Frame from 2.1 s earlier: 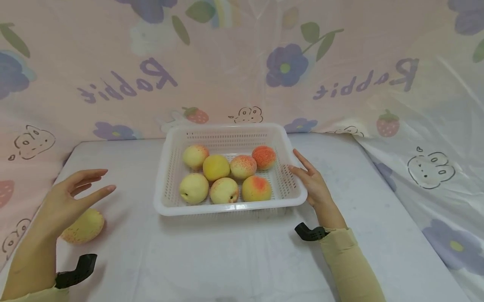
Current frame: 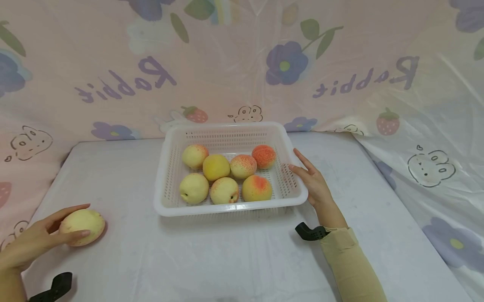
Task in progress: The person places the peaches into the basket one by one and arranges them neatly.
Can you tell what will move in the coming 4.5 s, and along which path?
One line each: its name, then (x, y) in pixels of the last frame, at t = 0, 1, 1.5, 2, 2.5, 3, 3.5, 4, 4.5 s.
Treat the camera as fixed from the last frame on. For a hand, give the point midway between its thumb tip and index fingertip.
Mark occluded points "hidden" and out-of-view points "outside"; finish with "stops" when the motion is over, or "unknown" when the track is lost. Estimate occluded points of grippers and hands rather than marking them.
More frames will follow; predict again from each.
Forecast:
pale yellow peach: (82, 227) (92, 201) (104, 189) (121, 178) (134, 166) (154, 154) (181, 146) (198, 141) (208, 136)
left hand: (86, 217) (94, 193) (106, 181) (124, 170) (138, 161) (158, 149) (184, 141) (204, 134) (214, 130)

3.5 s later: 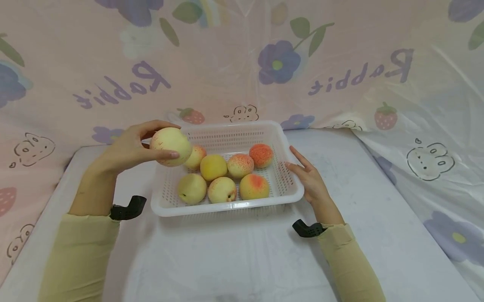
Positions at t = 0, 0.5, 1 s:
pale yellow peach: (171, 147) (188, 142) (199, 136)
left hand: (178, 142) (197, 135) (208, 131)

